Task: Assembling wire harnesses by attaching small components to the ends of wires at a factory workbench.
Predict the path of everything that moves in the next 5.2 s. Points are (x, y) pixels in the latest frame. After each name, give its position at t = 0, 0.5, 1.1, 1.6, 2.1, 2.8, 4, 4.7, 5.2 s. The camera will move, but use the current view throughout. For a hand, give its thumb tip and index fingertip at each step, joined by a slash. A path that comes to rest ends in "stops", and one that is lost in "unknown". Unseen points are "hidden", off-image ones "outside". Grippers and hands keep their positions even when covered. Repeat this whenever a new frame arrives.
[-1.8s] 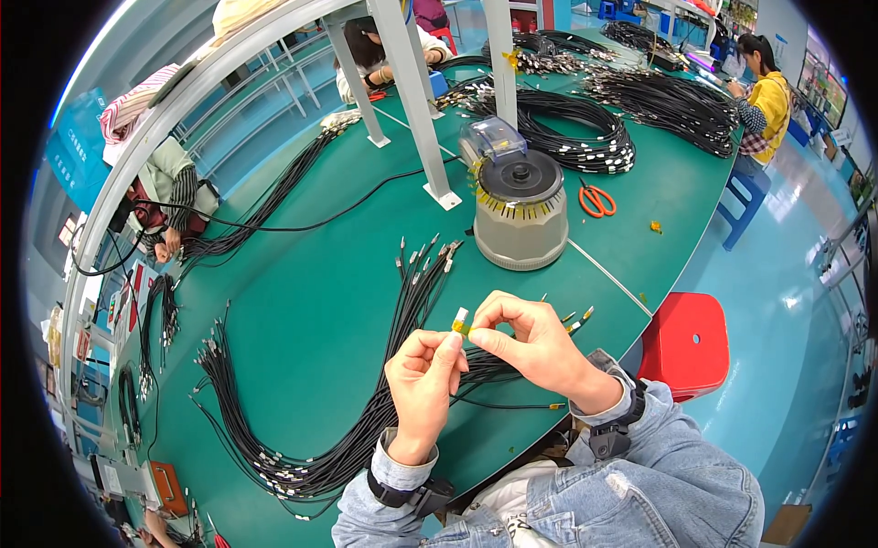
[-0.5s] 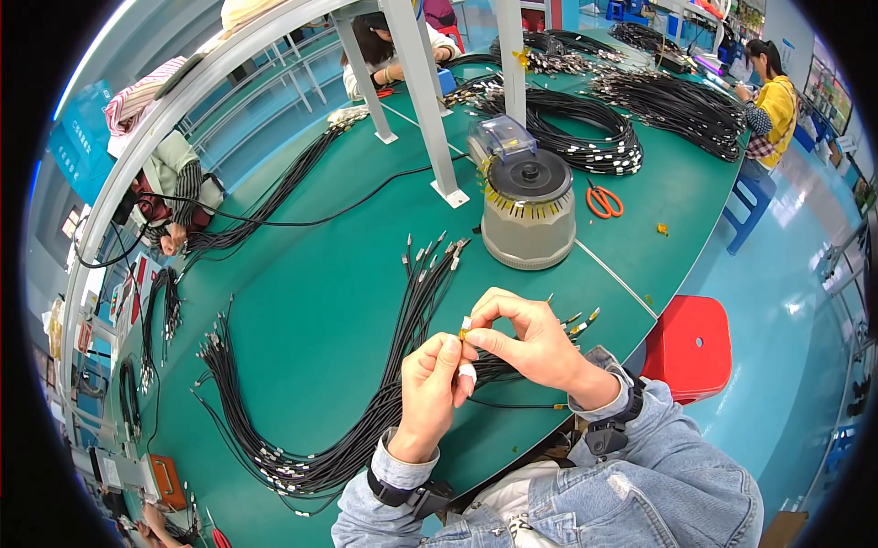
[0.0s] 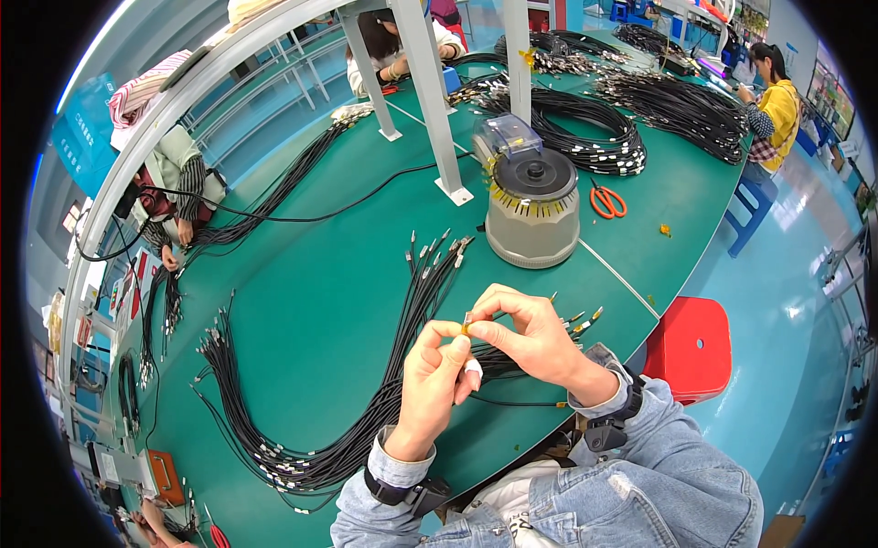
black cable with metal connector: (464, 333) (460, 336) (456, 335) (494, 321) (508, 310) (508, 310) hidden hidden hidden
black cable with metal connector: hidden hidden hidden hidden hidden (444, 288) (490, 325) (493, 325) (480, 327)
piece of yellow tape: (465, 329) (461, 332) (456, 329) (496, 320) (517, 304) (517, 304) hidden hidden hidden
piece of yellow tape: hidden hidden hidden hidden (552, 206) (557, 236) (492, 322) (496, 322) (489, 327)
left hand: (460, 334)/(472, 352) (456, 345)/(468, 348) (449, 341)/(470, 354) (491, 331)/(500, 331) (517, 352)/(520, 336) (451, 291)/(447, 289) (488, 334)/(487, 319) (487, 334)/(488, 328) (468, 322)/(476, 332)
right hand: (475, 332)/(473, 328) (470, 338)/(471, 333) (466, 323)/(467, 327) (511, 302)/(501, 307) (558, 203)/(556, 209) (563, 237)/(563, 245) (502, 332)/(506, 327) (504, 334)/(509, 329) (498, 340)/(496, 323)

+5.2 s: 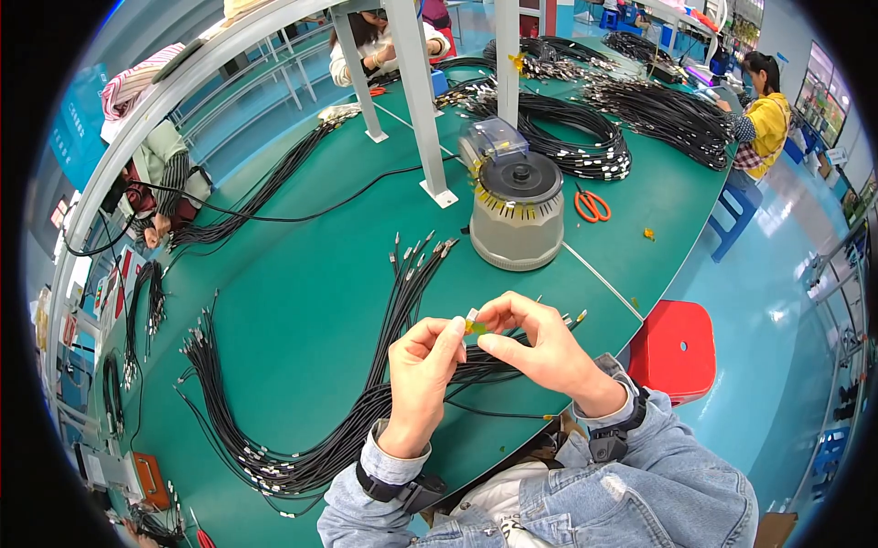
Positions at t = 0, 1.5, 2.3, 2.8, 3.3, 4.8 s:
black cable with metal connector: (466, 327) (466, 326) (462, 331) (459, 327) (470, 328) (516, 326)
piece of yellow tape: (475, 327) (470, 321) (467, 324) (461, 321) (473, 321) (522, 320)
left hand: (454, 323)/(462, 332) (454, 332)/(464, 337) (450, 331)/(466, 345) (449, 326)/(464, 343) (469, 335)/(468, 341) (410, 300)/(402, 296)
right hand: (484, 341)/(482, 323) (479, 329)/(479, 332) (472, 333)/(471, 336) (472, 329)/(472, 319) (481, 315)/(475, 315) (534, 199)/(532, 206)

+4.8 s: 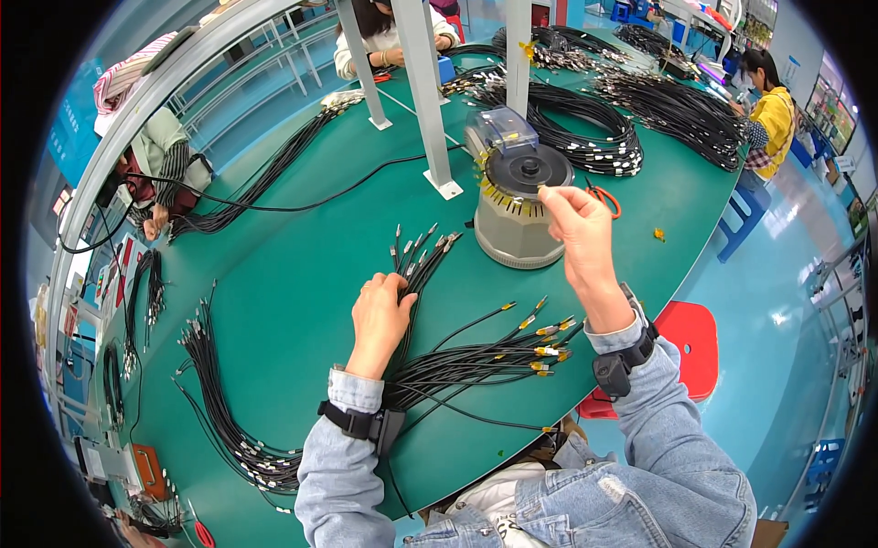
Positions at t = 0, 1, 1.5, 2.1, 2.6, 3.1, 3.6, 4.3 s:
black cable with metal connector: (409, 284) (510, 282) (493, 328) (494, 327) (498, 328) (501, 329) (494, 327) (493, 333)
piece of yellow tape: (540, 193) (521, 298) (496, 325) (497, 325) (500, 327) (504, 326) (499, 326) (498, 330)
left hand: (410, 294)/(402, 290) (498, 295)/(504, 277) (485, 338)/(496, 321) (485, 339)/(495, 325) (488, 339)/(497, 325) (493, 341)/(500, 326) (485, 323)/(489, 331) (486, 340)/(486, 341)
right hand: (544, 194)/(542, 201) (527, 311)/(530, 309) (506, 336)/(513, 334) (510, 335)/(516, 333) (512, 340)/(522, 335) (516, 335)/(525, 333) (512, 338)/(516, 334) (509, 332)/(505, 327)

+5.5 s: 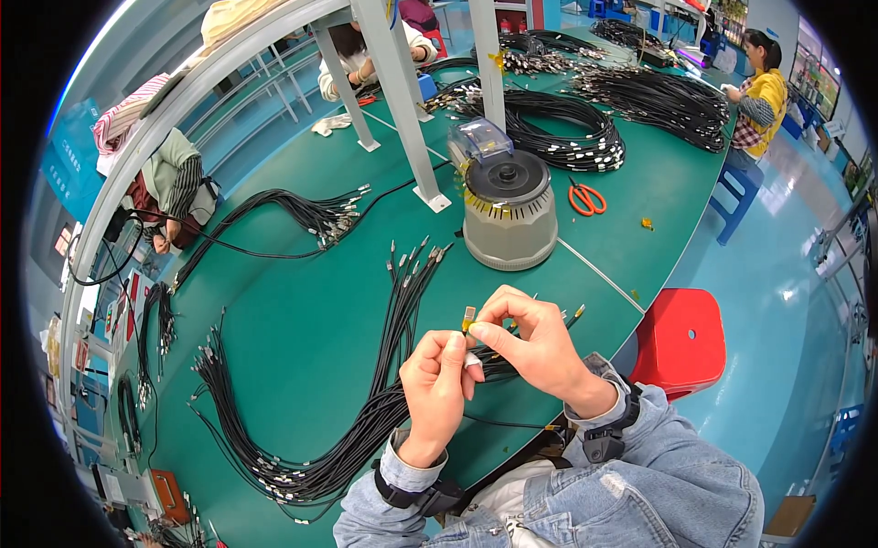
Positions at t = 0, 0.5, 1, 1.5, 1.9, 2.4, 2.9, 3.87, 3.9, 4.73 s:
black cable with metal connector: (465, 332) (470, 337) (484, 343) (508, 286) hidden hidden hidden hidden hidden hidden
black cable with metal connector: hidden hidden hidden hidden (404, 292) (423, 278) (442, 292) (458, 319) stops
piece of yellow tape: (468, 326) (471, 330) (488, 332) (517, 279) hidden hidden hidden hidden hidden hidden
piece of yellow tape: hidden hidden hidden hidden hidden (508, 210) (508, 211) (461, 320) stops
left hand: (455, 335)/(471, 345) (456, 337)/(474, 357) (470, 347)/(488, 367) (459, 321)/(452, 308) (407, 303)/(396, 295) (422, 286)/(422, 284) (437, 302)/(443, 298) (452, 331)/(454, 318) stops
right hand: (477, 333)/(480, 334) (479, 334)/(479, 333) (493, 327)/(487, 332) (548, 260)/(531, 268) (558, 230)/(546, 234) (514, 208)/(512, 218) (510, 209)/(509, 213) (469, 329)/(477, 329) stops

